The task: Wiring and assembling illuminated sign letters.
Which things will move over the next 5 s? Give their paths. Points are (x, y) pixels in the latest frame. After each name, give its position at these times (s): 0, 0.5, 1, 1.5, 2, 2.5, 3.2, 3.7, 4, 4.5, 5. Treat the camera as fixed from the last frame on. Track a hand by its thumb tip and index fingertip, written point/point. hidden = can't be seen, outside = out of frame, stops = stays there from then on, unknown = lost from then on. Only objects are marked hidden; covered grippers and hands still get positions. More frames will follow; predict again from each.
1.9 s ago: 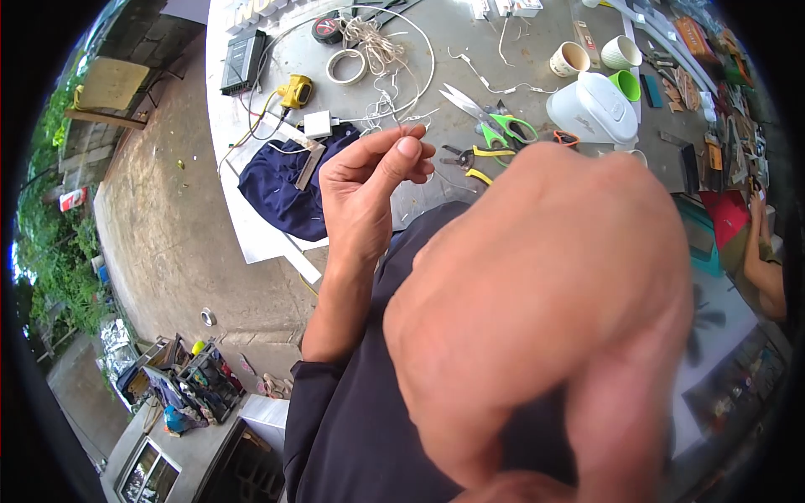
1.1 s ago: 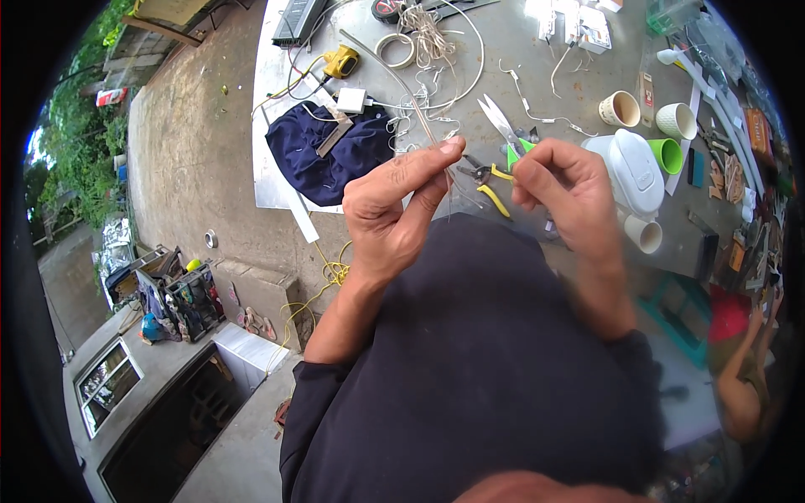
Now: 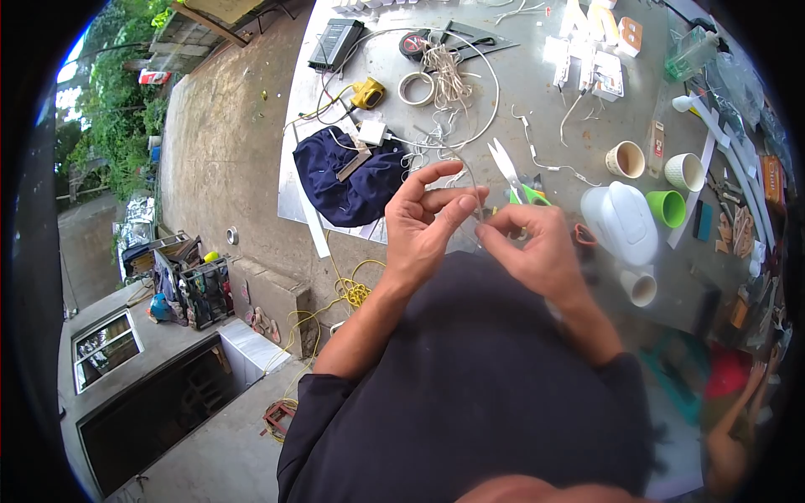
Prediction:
short clear two-strand wire: (467, 170) (458, 174) (457, 179) (466, 182) (456, 181) (457, 189) (445, 221) (401, 212) (376, 212) (347, 225) (332, 200)
left hand: (472, 202)/(466, 170) (465, 175)/(461, 161) (433, 132)/(441, 124) (483, 224)/(486, 221) (452, 161)/(457, 161) (442, 116)/(451, 128) (441, 228)/(449, 225) (396, 204)/(401, 208) (370, 212)/(377, 211) (338, 220)/(348, 220) (333, 197)/(328, 191)
right hand: (485, 230)/(489, 233) (488, 245)/(496, 248) (491, 270)/(498, 276) (490, 266)/(494, 267) (484, 263)/(488, 264) (464, 236)/(466, 240) (454, 224)/(462, 216) (490, 244)/(503, 226) (495, 237)/(509, 220) (534, 205)/(546, 191) (546, 208)/(554, 188)

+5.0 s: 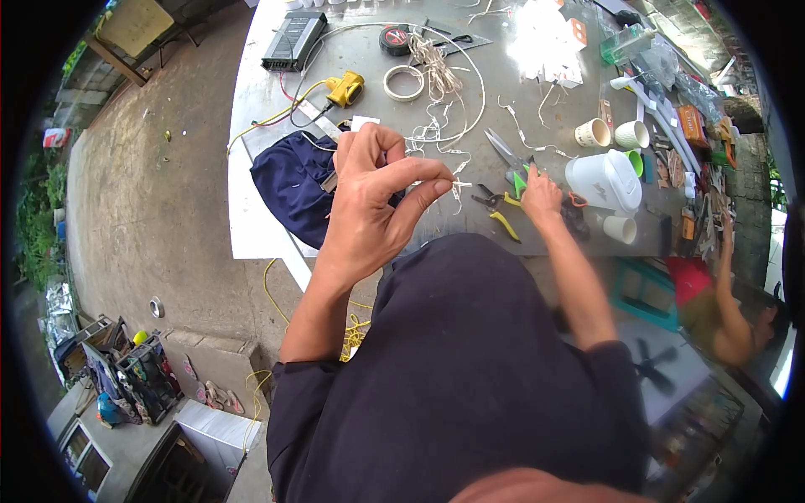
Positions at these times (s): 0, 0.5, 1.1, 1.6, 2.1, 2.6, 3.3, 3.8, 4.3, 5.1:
short clear two-strand wire: (440, 182) (410, 163) (415, 181) (399, 148) (389, 120) (372, 121) (353, 117) (344, 115) stops
green-handled scissors: (518, 167) (523, 166) (533, 159) (543, 141) (513, 196) (511, 261) (513, 266) (517, 268) (518, 263) (525, 255)
left hand: (441, 179)/(435, 171) (429, 184)/(430, 165) (406, 174)/(407, 159) (412, 157)/(386, 133) (413, 137)/(426, 131) (408, 146)/(411, 134) (408, 154)/(410, 137) (407, 157)/(402, 143) (406, 160)/(401, 146) (413, 159)/(405, 154)
right hand: (532, 186)/(535, 167) (535, 186)/(538, 165) (541, 180)/(545, 170) (543, 171)/(556, 152) (524, 265)/(507, 190) (515, 351)/(512, 244) (522, 350)/(521, 252) (522, 344)/(521, 254) (522, 330)/(520, 245) (530, 319)/(525, 240)

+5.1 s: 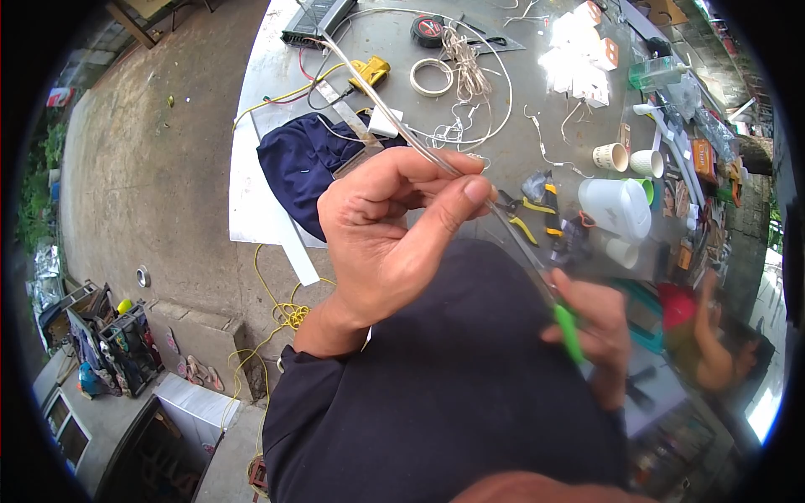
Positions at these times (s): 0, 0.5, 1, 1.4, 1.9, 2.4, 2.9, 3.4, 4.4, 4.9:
short clear two-strand wire: (396, 122) (416, 127) (412, 127) (401, 131) (420, 135) (451, 165) (474, 198) (585, 234) (644, 237) (645, 251)
green-handled scissors: (546, 282) (551, 283) (556, 283) (558, 275) (552, 189) (552, 185) stops
left hand: (473, 184)/(465, 176) (481, 190)/(476, 161) (482, 190)/(477, 159) (464, 169)/(454, 147) (465, 176)/(461, 151) (479, 178)/(489, 157) (484, 206)/(493, 174) (585, 353)/(582, 333) (635, 263)/(646, 256) (640, 277)/(651, 263)
right hand: (540, 343)/(550, 268) (546, 340)/(555, 268) (550, 337)/(557, 266) (554, 337)/(560, 255) (552, 217)/(566, 196) (530, 193)/(538, 172) (523, 207)/(527, 192) (608, 239)/(619, 230) (639, 260)/(662, 254) (641, 262)/(662, 262)

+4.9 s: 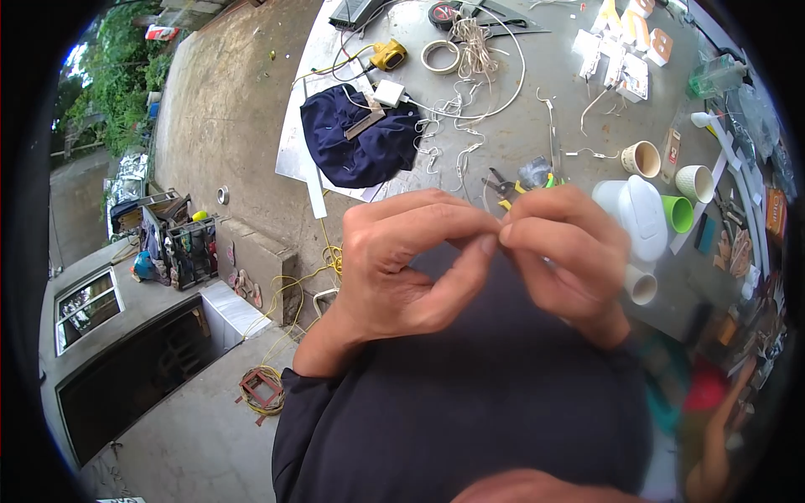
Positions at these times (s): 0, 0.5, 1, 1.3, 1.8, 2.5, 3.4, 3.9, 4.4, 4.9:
short clear two-strand wire: (487, 205) (511, 215) hidden hidden hidden hidden (404, 172) (395, 128) (389, 128) (393, 142)
left hand: (476, 239)/(493, 222) (491, 228)/(502, 217) (478, 214)/(488, 205) (478, 192)/(486, 180) (463, 178)/(467, 171) (420, 200)/(422, 192) (399, 182)/(406, 175) (389, 186)/(393, 168) (385, 181)/(391, 188) (385, 186)/(384, 186)
right hand: (508, 230)/(510, 224) (518, 222)/(523, 217) (505, 218)/(504, 213) (505, 202)/(506, 186) (497, 201)/(490, 177) (434, 211)/(430, 201) (409, 184)/(397, 172) (397, 185)/(380, 171) (390, 183)/(380, 174) (390, 196)/(379, 182)

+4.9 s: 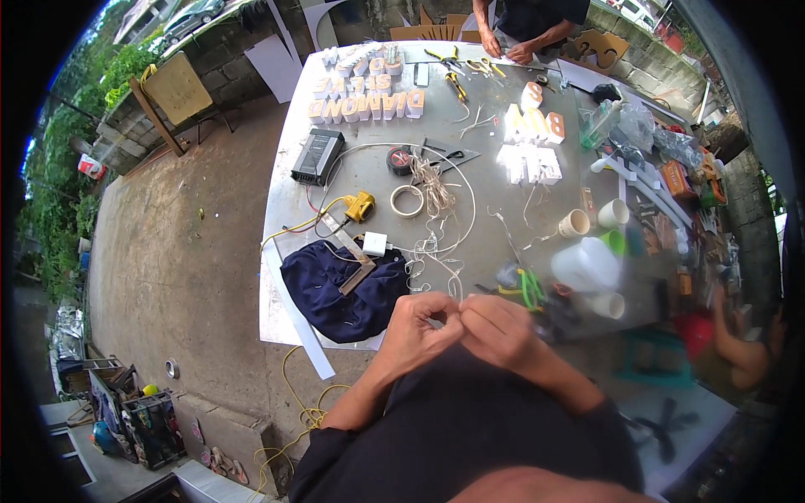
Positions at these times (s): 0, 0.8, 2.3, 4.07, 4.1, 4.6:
short clear two-strand wire: (457, 279) (473, 260) (494, 297) (482, 297) (479, 296) (464, 299)
yellow-handled wire stripper: (485, 289) (485, 289) (485, 289) (493, 289) (494, 287) (509, 313)
left hand: (457, 316)/(453, 317) (464, 311)/(468, 300) (488, 303)/(492, 298) (477, 300)/(476, 300) (476, 299)/(474, 299) (456, 305)/(456, 295)
right hand: (466, 322)/(467, 311) (471, 309)/(479, 304) (505, 294)/(496, 307) (498, 310)/(502, 301) (499, 308)/(501, 299) (500, 341)/(516, 327)

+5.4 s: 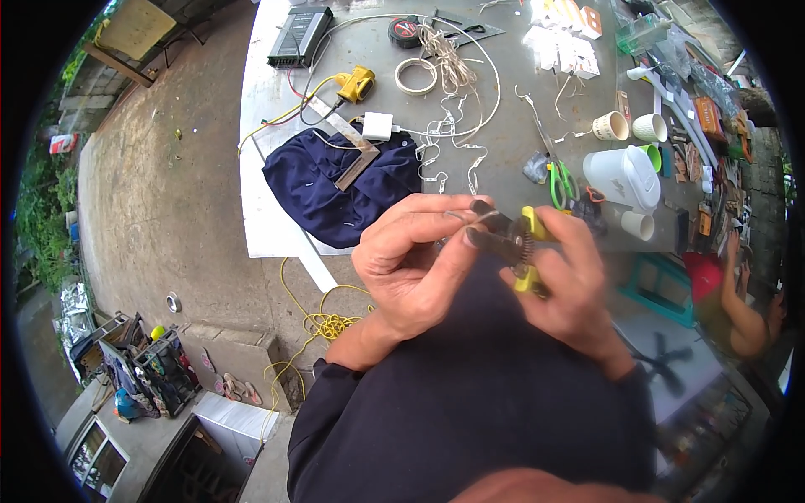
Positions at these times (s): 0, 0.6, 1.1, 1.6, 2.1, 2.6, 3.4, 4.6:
short clear two-strand wire: (470, 220) (464, 220) (451, 232) (452, 233) (447, 215) (455, 200) (468, 190) (468, 178)
yellow-handled wire stripper: (518, 243) (517, 240) (511, 256) (506, 257) (509, 246) (510, 227) (513, 224) (506, 213)
left hand: (471, 232)/(468, 220) (461, 227)/(458, 215) (460, 244)/(455, 224) (455, 247)/(449, 218) (459, 238)/(455, 221) (461, 209)/(460, 201) (470, 202)/(465, 195) (470, 183)/(469, 192)
right hand: (518, 279)/(535, 259) (519, 275)/(538, 255) (522, 288)/(544, 267) (530, 292)/(551, 272) (526, 288)/(547, 266) (512, 272)/(532, 251) (507, 255)/(520, 228) (503, 230)/(503, 193)

